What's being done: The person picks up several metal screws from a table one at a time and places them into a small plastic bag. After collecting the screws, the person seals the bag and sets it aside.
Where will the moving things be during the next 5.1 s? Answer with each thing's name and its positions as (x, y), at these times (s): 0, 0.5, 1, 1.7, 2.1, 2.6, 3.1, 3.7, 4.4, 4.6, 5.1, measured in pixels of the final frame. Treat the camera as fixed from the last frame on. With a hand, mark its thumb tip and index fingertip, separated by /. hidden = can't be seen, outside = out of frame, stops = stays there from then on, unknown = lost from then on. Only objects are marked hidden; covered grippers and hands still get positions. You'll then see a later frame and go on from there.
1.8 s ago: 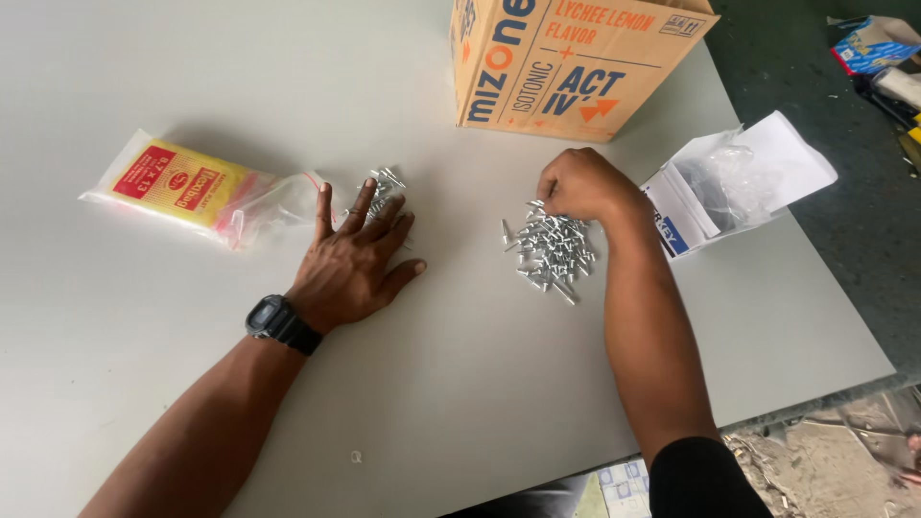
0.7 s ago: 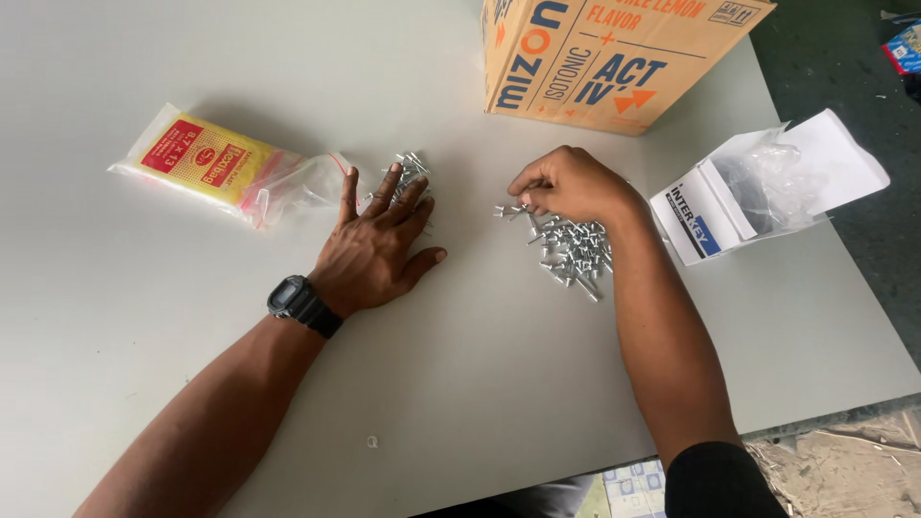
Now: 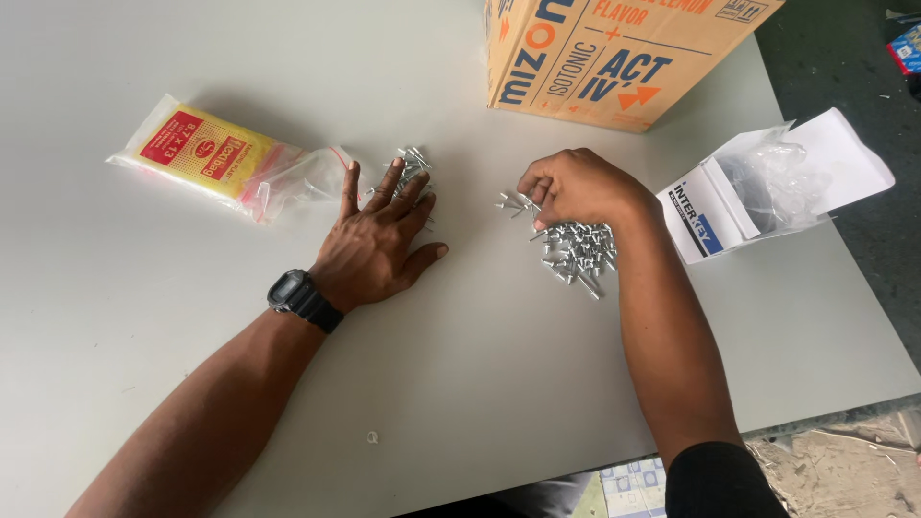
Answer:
small bunch of silver screws: (517, 203) (510, 204) (505, 195) (497, 199) (462, 203) (436, 194) (435, 194) (435, 185) hidden hidden hidden
small bunch of silver screws: hidden hidden hidden hidden hidden hidden hidden hidden (555, 197) (546, 193) (520, 186)
left hand: (442, 251)/(431, 201) (442, 251)/(432, 200) (443, 249)/(431, 195) (411, 196)/(401, 164) (403, 191)/(404, 160) (389, 185)/(393, 154) (389, 186)/(393, 155) (386, 199)/(383, 163) (414, 203)/(403, 167) stops
right hand: (538, 224)/(527, 198) (537, 207)/(526, 192) (515, 199)/(511, 195) (503, 205)/(502, 200) (470, 203)/(466, 194) (452, 193)/(442, 182) (453, 193)/(442, 183) (479, 177)/(469, 164) (560, 199)/(551, 193) (557, 194)/(547, 190) (526, 186)/(517, 183)

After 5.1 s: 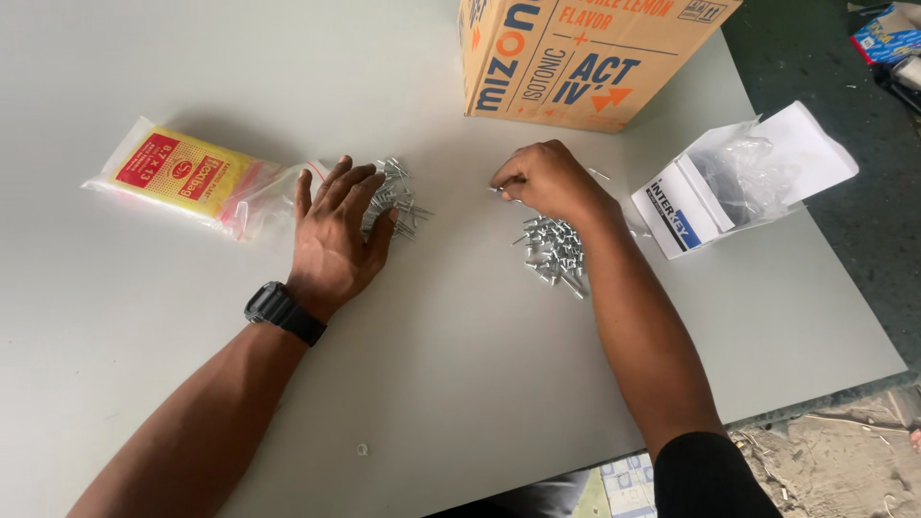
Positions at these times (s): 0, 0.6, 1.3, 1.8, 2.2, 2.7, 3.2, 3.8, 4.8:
small bunch of silver screws: (499, 190) (498, 201) (498, 201) (510, 194) (505, 197) (473, 208) (417, 200) (413, 202) hidden
left hand: (396, 212)/(383, 177) (395, 212)/(382, 178) (396, 211)/(383, 178) (397, 212)/(384, 180) (395, 215)/(384, 181) (390, 202)/(389, 170) (387, 213)/(376, 172) (395, 240)/(379, 177) (400, 240)/(387, 186)
right hand: (505, 190)/(496, 187) (547, 208)/(533, 203) (551, 191)/(543, 175) (534, 186)/(518, 178) (509, 219)/(504, 198) (476, 223)/(470, 203) (463, 212)/(447, 177) (429, 203)/(426, 184) (558, 221)/(553, 198)

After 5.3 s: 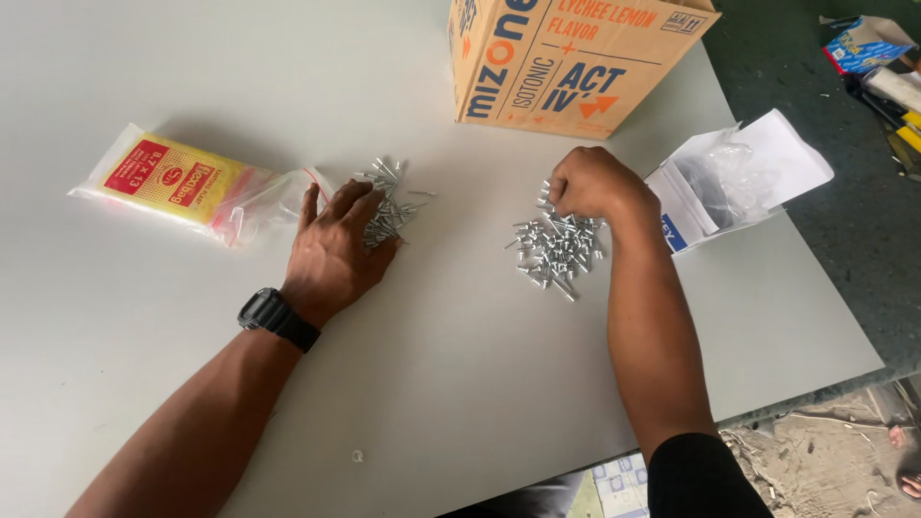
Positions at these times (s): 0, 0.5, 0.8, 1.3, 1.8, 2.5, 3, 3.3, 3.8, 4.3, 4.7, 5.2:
small bunch of silver screws: hidden hidden hidden (566, 182) (571, 178) (558, 178) (502, 182) (497, 191) stops
right hand: (572, 210)/(560, 202) (544, 205)/(531, 200) (577, 171)/(568, 159) (579, 176)/(563, 178) (582, 182)/(569, 171) (562, 175)/(552, 166) (500, 184)/(494, 188) (520, 172)/(507, 160) (529, 206)/(520, 199) (562, 195)/(546, 171) (552, 215)/(535, 197) (541, 192)/(531, 185)

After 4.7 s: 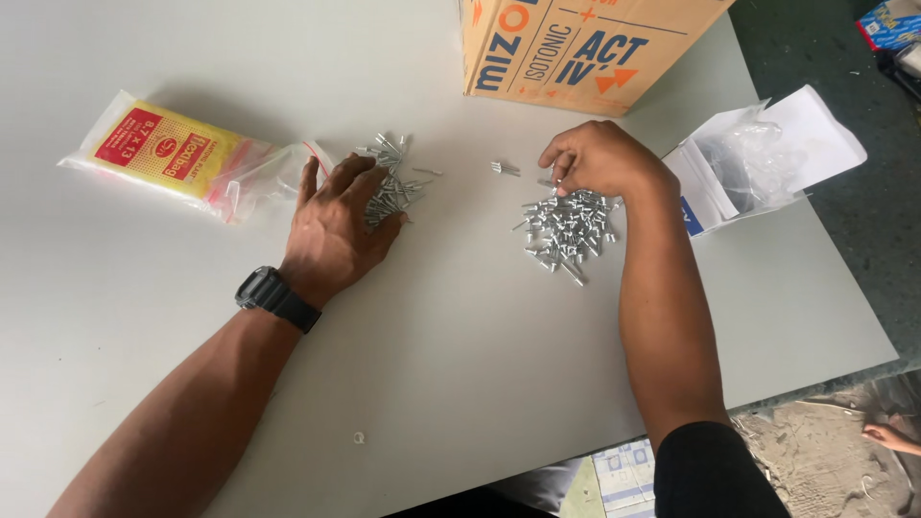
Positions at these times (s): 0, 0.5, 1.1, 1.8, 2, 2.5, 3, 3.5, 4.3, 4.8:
small bunch of silver screws: (505, 168) (505, 168) (503, 173) (495, 177) (464, 187) (424, 184) hidden hidden hidden hidden
small bunch of silver screws: hidden hidden hidden hidden hidden hidden (558, 169) (509, 174) (504, 184) (505, 182)
left hand: (402, 218)/(387, 170) (402, 218)/(387, 171) (404, 218)/(387, 171) (374, 188)/(384, 157) (360, 186)/(375, 154) (354, 191)/(360, 159) (378, 192)/(374, 160) stops
right hand: (562, 196)/(545, 176) (552, 171)/(542, 164) (529, 179)/(515, 155) (507, 189)/(498, 170) (465, 197)/(457, 185) (429, 187)/(421, 171) (560, 167)/(552, 153) (509, 184)/(502, 172) (519, 184)/(507, 168) (563, 184)/(551, 175)

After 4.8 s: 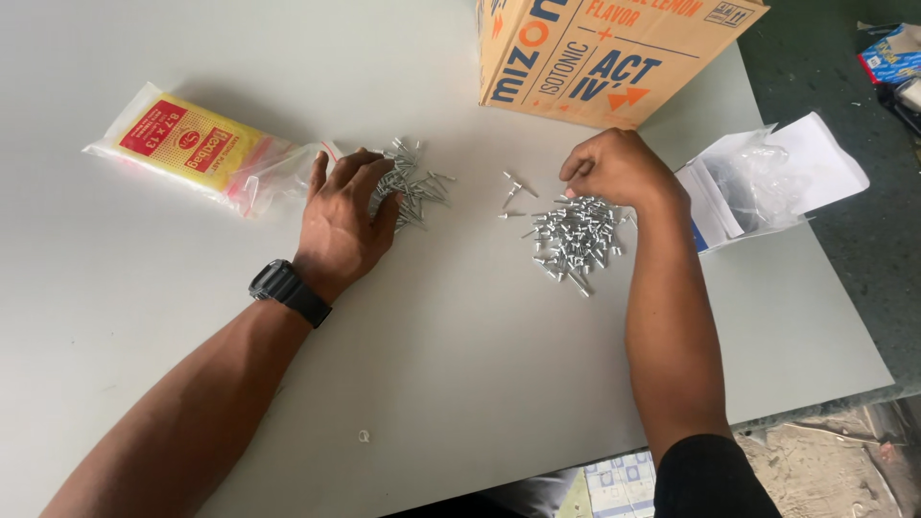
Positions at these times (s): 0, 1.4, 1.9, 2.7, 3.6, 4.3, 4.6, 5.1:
small bunch of silver screws: (515, 191) (476, 208) (439, 196) hidden hidden hidden hidden hidden
small bunch of silver screws: hidden hidden hidden (580, 182) (556, 177) (557, 180) (564, 183) (553, 182)
left hand: (397, 198)/(391, 164) (386, 189)/(395, 161) (368, 192)/(376, 164) (397, 194)/(393, 161) stops
right hand: (572, 196)/(560, 187) (477, 218)/(473, 197) (500, 172)/(498, 148) (587, 188)/(581, 176) (567, 170)/(558, 161) (569, 189)/(561, 173) (581, 208)/(567, 181) (562, 196)/(554, 181)

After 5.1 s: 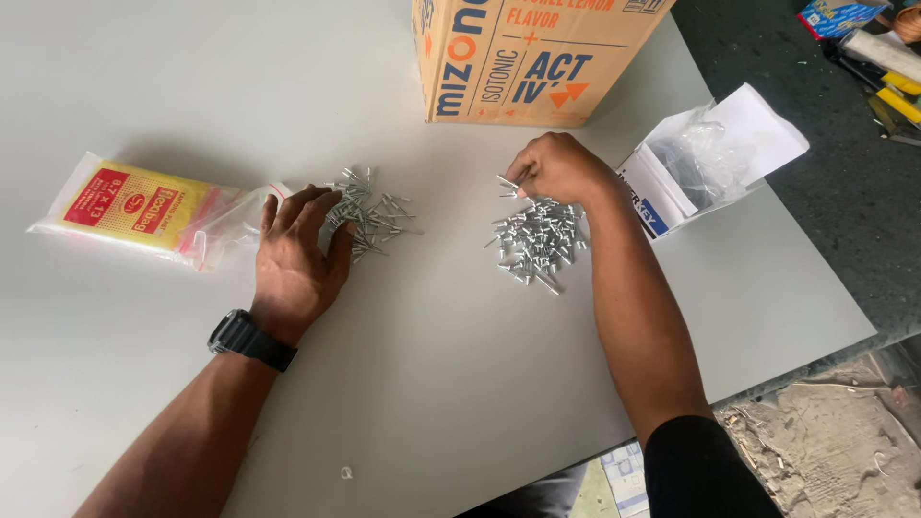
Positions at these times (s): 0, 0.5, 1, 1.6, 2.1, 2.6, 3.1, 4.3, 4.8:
small bunch of silver screws: (509, 187) (506, 190) (493, 183) (482, 190) (432, 198) (437, 201) (432, 206) hidden hidden
right hand: (520, 199)/(511, 186) (528, 200)/(512, 179) (516, 199)/(505, 176) (477, 200)/(472, 193) (447, 200)/(431, 179) (448, 195)/(435, 167) (439, 224)/(424, 186) (536, 209)/(512, 195) (519, 206)/(506, 195)

